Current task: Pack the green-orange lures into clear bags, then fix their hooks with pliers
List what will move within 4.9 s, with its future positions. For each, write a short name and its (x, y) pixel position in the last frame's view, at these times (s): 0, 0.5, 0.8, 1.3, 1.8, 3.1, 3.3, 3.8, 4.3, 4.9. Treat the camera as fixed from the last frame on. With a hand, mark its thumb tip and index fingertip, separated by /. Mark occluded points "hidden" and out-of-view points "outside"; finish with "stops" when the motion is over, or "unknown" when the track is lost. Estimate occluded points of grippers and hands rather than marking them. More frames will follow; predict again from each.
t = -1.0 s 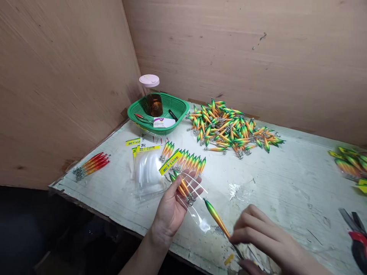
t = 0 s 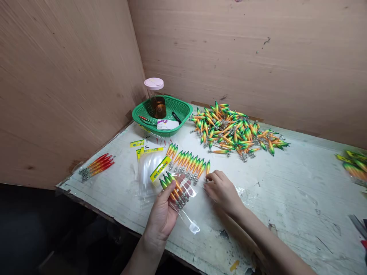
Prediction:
clear bag with yellow header: (174, 195) (191, 195) (193, 194) (196, 194) (176, 197) (194, 196) (199, 195) (216, 197) (240, 206) (243, 202)
green-orange lure: (169, 194) (184, 195) (186, 195) (189, 195) (170, 198) (187, 198) (191, 197) (209, 201) (230, 208) (234, 202)
green-orange lure: (173, 190) (188, 191) (190, 193) (193, 191) (174, 193) (191, 194) (196, 195) (214, 199) (235, 206) (239, 202)
green-orange lure: (176, 186) (192, 188) (194, 190) (196, 189) (177, 190) (194, 190) (200, 192) (218, 197) (240, 206) (244, 203)
green-orange lure: (208, 169) (211, 198) (203, 187) (203, 186) (180, 186) (198, 187) (203, 188) (224, 194) (247, 205) (252, 202)
green-orange lure: hidden hidden hidden hidden hidden (215, 201) (213, 192) (230, 195) (256, 205) (256, 203)
left hand: (176, 181)/(176, 173) (192, 184)/(194, 178) (195, 184)/(198, 181) (198, 185)/(201, 182) (177, 187)/(179, 178) (198, 185)/(197, 180) (203, 186)/(203, 184) (226, 193)/(223, 191) (251, 206)/(245, 201) (260, 204)/(250, 200)
right hand: (208, 182)/(206, 183) (226, 221)/(218, 221) (232, 216)/(218, 208) (225, 212)/(218, 211) (204, 182)/(203, 180) (235, 225)/(226, 226) (233, 222)/(223, 215) (251, 232)/(247, 225) (277, 242)/(281, 234) (270, 234)/(265, 233)

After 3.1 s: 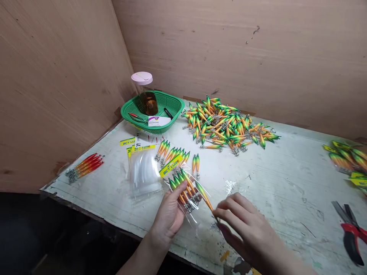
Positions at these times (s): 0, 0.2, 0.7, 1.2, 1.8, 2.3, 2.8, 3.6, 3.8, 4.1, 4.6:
clear bag with yellow header: (185, 192) (191, 191) (226, 194) (276, 201) (278, 199) (251, 190) (251, 190) (241, 190) (240, 190) (238, 190) (248, 191)
green-orange lure: (178, 194) (182, 194) (199, 196) (220, 202) (224, 196) hidden hidden (218, 189) (218, 189) (216, 190) (220, 190)
green-orange lure: (182, 190) (187, 191) (204, 194) (225, 200) (229, 196) hidden hidden (222, 190) (222, 190) (220, 191) (223, 190)
green-orange lure: (185, 186) (191, 188) (208, 192) (230, 199) (234, 196) hidden hidden (226, 190) (226, 190) (224, 191) (228, 191)
green-orange lure: (189, 183) (194, 184) (213, 189) (235, 198) (239, 195) hidden hidden (231, 191) (231, 191) (229, 192) (232, 191)
green-orange lure: (205, 196) (202, 187) (220, 190) (244, 198) (245, 195) (237, 194) (236, 192) (235, 191) (235, 191) (233, 192) (237, 192)
left hand: (188, 181)/(188, 176) (193, 182)/(194, 180) (216, 188)/(214, 186) (240, 199)/(235, 195) (249, 197)/(240, 193) (226, 220)/(239, 197) (227, 210)/(237, 197) (222, 212)/(209, 196) (221, 214)/(209, 196) (219, 214)/(208, 197) (219, 219)/(223, 227)
right hand: (223, 219)/(214, 220) (222, 216)/(212, 209) (239, 224)/(235, 218) (264, 232)/(267, 224) (258, 225)/(253, 224) (243, 215)/(239, 217) (239, 210)/(235, 216) (220, 223)/(219, 228) (218, 223)/(221, 232) (295, 223)/(285, 227) (250, 231)/(234, 224)

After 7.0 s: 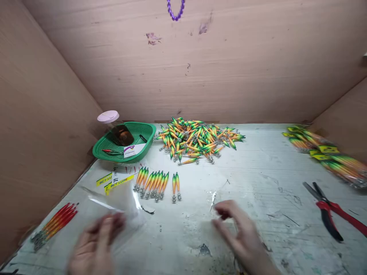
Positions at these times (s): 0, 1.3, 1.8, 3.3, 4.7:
clear bag with yellow header: (115, 210) (162, 203) (168, 203) (185, 194) (183, 213)
green-orange lure: (178, 183) (184, 234) (191, 232) (185, 193) (175, 218)
left hand: (117, 216)/(113, 220) (163, 199)/(157, 191) (166, 194)/(162, 192) (203, 229)/(184, 193) (171, 211)/(184, 201)
right hand: (220, 216)/(217, 207) (203, 264)/(189, 272) (211, 258)/(203, 265) (202, 226)/(189, 214) (202, 228)/(191, 232)

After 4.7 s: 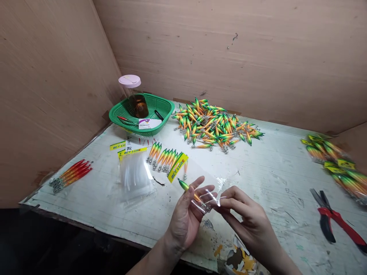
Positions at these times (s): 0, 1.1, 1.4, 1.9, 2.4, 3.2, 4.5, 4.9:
clear bag with yellow header: (198, 189) (168, 184) (179, 184) (163, 191) (146, 189) (180, 186) (168, 181) (180, 184)
green-orange lure: (191, 192) (162, 181) (173, 183) (157, 190) (140, 189) (175, 187) (162, 180) (174, 184)
green-orange lure: (186, 167) (191, 209) (185, 180) (162, 186) (145, 183) (179, 183) (166, 177) (178, 181)
green-orange lure: hidden hidden hidden hidden (182, 164) (186, 177) (169, 174) (182, 178)
green-orange lure: hidden hidden hidden hidden hidden hidden (210, 198) (190, 175)
left hand: (193, 184)/(203, 179) (162, 169)/(169, 166) (174, 172)/(184, 170) (159, 179)/(165, 170) (144, 179)/(148, 168) (180, 177)/(187, 173) (169, 171)/(172, 167) (183, 176)/(187, 173)
right hand: (220, 205)/(212, 206) (217, 238)/(207, 234) (205, 202)/(196, 200) (199, 177)/(195, 177) (183, 177)/(184, 176) (208, 198)/(198, 193) (230, 217)/(222, 216) (209, 193)/(198, 191)

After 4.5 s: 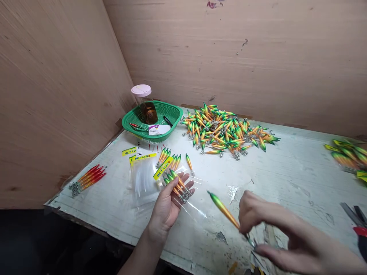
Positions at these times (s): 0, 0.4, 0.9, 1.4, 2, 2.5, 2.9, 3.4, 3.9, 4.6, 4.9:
clear bag with yellow header: (178, 189) (191, 192) (189, 195) (172, 196) (191, 192) (197, 194) (213, 193) (214, 191) (213, 189) (211, 186) (214, 190)
green-orange lure: (173, 188) (184, 193) (182, 194) (165, 196) (183, 194) (188, 196) (205, 194) (207, 191) stops
green-orange lure: (176, 185) (188, 189) (186, 191) (168, 193) (188, 190) (193, 193) (209, 192) (211, 191) stops
green-orange lure: (179, 181) (193, 186) (190, 188) (172, 189) (192, 187) (197, 190) (213, 191) stops
green-orange lure: (224, 210) (201, 184) (193, 185) (175, 185) (195, 185) (201, 187) (217, 190) stops
green-orange lure: (189, 162) (189, 162) (189, 162) (195, 162) (204, 188) (207, 188) (221, 189) stops
left hand: (179, 179)/(182, 175) (193, 184)/(198, 182) (187, 184)/(191, 178) (173, 185)/(176, 180) (194, 184)/(194, 180) (202, 187)/(202, 184) (221, 192)/(214, 185) (204, 208)/(206, 199) (215, 219)/(225, 208) (219, 210)/(232, 201) (198, 215)/(219, 212)
right hand: (247, 233)/(239, 232) (223, 204)/(210, 202) (219, 195)/(218, 198) (199, 178)/(197, 177) (229, 217)/(218, 209) (231, 213)/(232, 221) (235, 212)/(234, 221) (241, 220)/(242, 229) (234, 224)/(228, 226) (233, 232)/(229, 237) (271, 249)/(273, 260)

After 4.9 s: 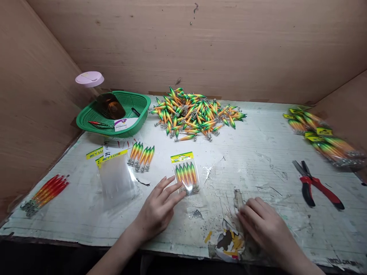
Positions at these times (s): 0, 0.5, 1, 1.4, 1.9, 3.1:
clear bag with yellow header: (186, 174) (185, 174) (183, 177) (184, 178) (183, 176) (185, 182)
green-orange lure: (179, 175) (179, 176) (177, 179) (176, 178) (176, 178) (179, 184)
green-orange lure: (183, 174) (183, 175) (180, 178) (180, 177) (180, 177) (183, 183)
green-orange lure: (187, 173) (187, 174) (184, 177) (184, 176) (184, 177) (186, 182)
green-orange lure: (190, 173) (190, 173) (188, 176) (188, 176) (188, 176) (190, 181)
green-orange lure: (194, 172) (194, 173) (192, 175) (192, 176) (191, 175) (193, 181)
left hand: (172, 201)/(190, 193) (180, 203)/(185, 207) (180, 208)/(183, 207) (179, 205)/(182, 200) (184, 210)/(182, 209) (175, 207)/(179, 215)
right hand: (235, 213)/(238, 222) (187, 210)/(186, 211) (182, 209)/(184, 211) (194, 207)/(201, 211) (179, 214)/(188, 215) (204, 211)/(198, 218)

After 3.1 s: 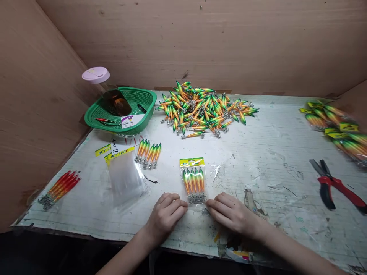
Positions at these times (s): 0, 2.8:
left hand: (183, 206)/(188, 214) (110, 177)/(89, 181)

